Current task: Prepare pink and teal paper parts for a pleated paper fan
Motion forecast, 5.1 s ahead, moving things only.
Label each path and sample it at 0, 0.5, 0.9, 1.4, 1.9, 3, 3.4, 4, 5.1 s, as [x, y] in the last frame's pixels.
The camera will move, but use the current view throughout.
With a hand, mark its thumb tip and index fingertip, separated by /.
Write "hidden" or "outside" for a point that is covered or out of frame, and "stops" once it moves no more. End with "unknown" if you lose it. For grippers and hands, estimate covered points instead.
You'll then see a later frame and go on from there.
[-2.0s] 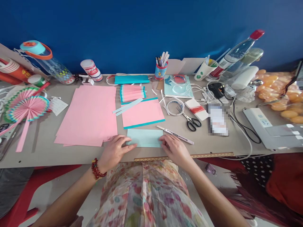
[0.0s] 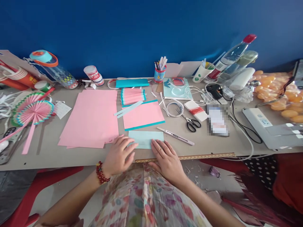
folded light blue paper: [146, 139] [146, 140] [146, 139] [146, 141] [146, 141] [160, 83] [157, 92] stops
light blue paper strip: [127, 108] [127, 108] [127, 108] [127, 108] [127, 108] [127, 108] [131, 105] [134, 110] [151, 142]
thin roll of white double-sided tape: [175, 108] [175, 108] [175, 108] [175, 108] [175, 108] [175, 108] [175, 108] [175, 108] [192, 106]
left hand: [137, 153]/[142, 144] [134, 170]/[131, 145] [140, 168]/[140, 145] [136, 155]/[140, 145] [137, 150]/[139, 149] [122, 114]/[124, 111] [121, 112]/[122, 112] [129, 115]/[131, 115] [143, 142]/[142, 145]
right hand: [150, 162]/[150, 144] [150, 161]/[150, 143] [152, 161]/[151, 144] [162, 151]/[160, 142] [159, 149]/[157, 147] [173, 92]/[170, 95] [166, 107]/[163, 105] [179, 119]/[174, 118] [183, 111]/[181, 112]

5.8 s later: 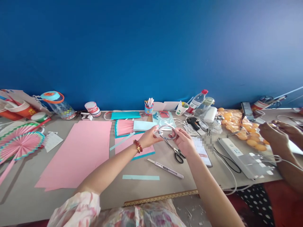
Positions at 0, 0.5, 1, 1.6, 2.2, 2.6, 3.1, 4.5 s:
thin roll of white double-sided tape: [167, 132] [185, 127] [183, 132] [167, 151] [151, 155] [153, 162] [157, 170] [161, 167]
white scrap of tape backing: [158, 131] [139, 118] [141, 118] stops
left hand: [163, 139]/[159, 129] [153, 120]/[154, 124] unknown
right hand: [176, 129]/[175, 132] [193, 127]/[192, 127] [190, 135]/[189, 136] [165, 150]/[164, 150] [155, 159]/[154, 157] [153, 165]/[152, 166] [159, 176]/[156, 176] [160, 176]/[157, 176]

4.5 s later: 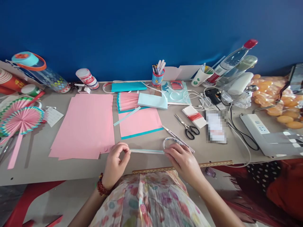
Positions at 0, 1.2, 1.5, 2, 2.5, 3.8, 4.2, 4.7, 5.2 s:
light blue paper strip: [146, 152] [146, 152] [146, 152] [146, 152] [146, 152] [145, 152] [134, 153] [146, 153] [146, 153]
left hand: [128, 150]/[128, 154] [128, 151]/[129, 152] [128, 151]/[129, 153] [127, 151]/[129, 152] [128, 151]/[129, 152] [128, 160]/[134, 152] [155, 178]/[160, 156] unknown
right hand: [169, 153]/[165, 152] [164, 150]/[164, 154] [163, 150]/[163, 153] [163, 150]/[163, 154] [163, 150]/[163, 153] [162, 150]/[164, 152] [162, 151]/[163, 152] [169, 151]/[164, 150] [172, 150]/[170, 149]

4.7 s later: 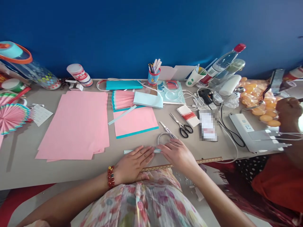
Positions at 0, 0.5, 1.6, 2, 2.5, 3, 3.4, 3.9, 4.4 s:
light blue paper strip: [142, 151] [142, 151] [143, 152] [156, 150] [157, 150] [157, 150] [128, 157] [128, 157] [154, 153]
thin roll of white double-sided tape: [166, 140] [169, 139] [169, 139] [170, 139] [170, 140] [171, 140] [172, 140] [174, 142] [178, 130]
right hand: [164, 150]/[160, 149] [167, 148]/[165, 147] [166, 149]/[167, 149] [168, 149]/[167, 149] [167, 149]/[166, 148] [168, 150]/[166, 148] [168, 149]/[167, 149] [168, 152]/[166, 152] [178, 139]/[176, 133]

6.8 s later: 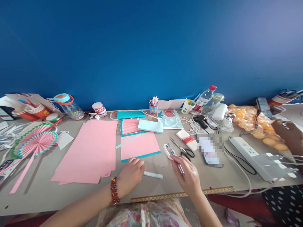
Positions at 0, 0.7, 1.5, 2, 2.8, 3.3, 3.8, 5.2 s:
light blue paper strip: [148, 174] [139, 150] [136, 152] stops
light blue paper strip: [129, 140] [129, 140] [134, 137] [134, 135] [149, 169] [149, 170] [144, 172] [144, 172]
thin roll of white double-sided tape: [170, 152] [170, 152] [169, 155] [170, 156] [170, 157] [168, 160] [160, 162] [166, 162]
left hand: [141, 171]/[143, 171] [132, 144]/[133, 143] [126, 140]/[127, 141] [126, 140]/[129, 139] [141, 172]/[144, 172] [144, 193]/[149, 179] [154, 169]/[154, 169] [127, 174]/[126, 180]
right hand: [174, 162]/[170, 158] [174, 163]/[171, 159] [174, 165]/[170, 161] [175, 167]/[171, 162] [174, 168]/[170, 162] [171, 170]/[166, 165] [162, 174]/[158, 169] [165, 164]/[165, 165]

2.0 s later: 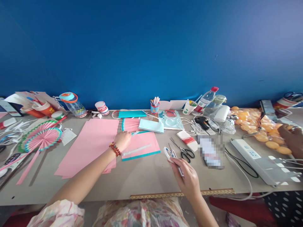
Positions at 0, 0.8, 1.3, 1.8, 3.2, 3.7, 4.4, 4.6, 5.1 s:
light blue paper strip: [134, 134] [149, 167] [149, 169] [144, 170] stops
thin roll of white double-sided tape: [169, 154] [169, 155] [167, 158] [159, 161] [165, 161] stops
left hand: [127, 138]/[129, 138] [140, 170]/[144, 170] [143, 190]/[148, 177] [153, 167]/[153, 167] [126, 171]/[126, 177] [126, 173]/[127, 177] [127, 174]/[127, 177] stops
right hand: [174, 165]/[170, 161] [173, 166]/[169, 161] [170, 169]/[165, 163] [160, 172]/[157, 167] [164, 163]/[164, 164] [161, 164]/[164, 167] stops

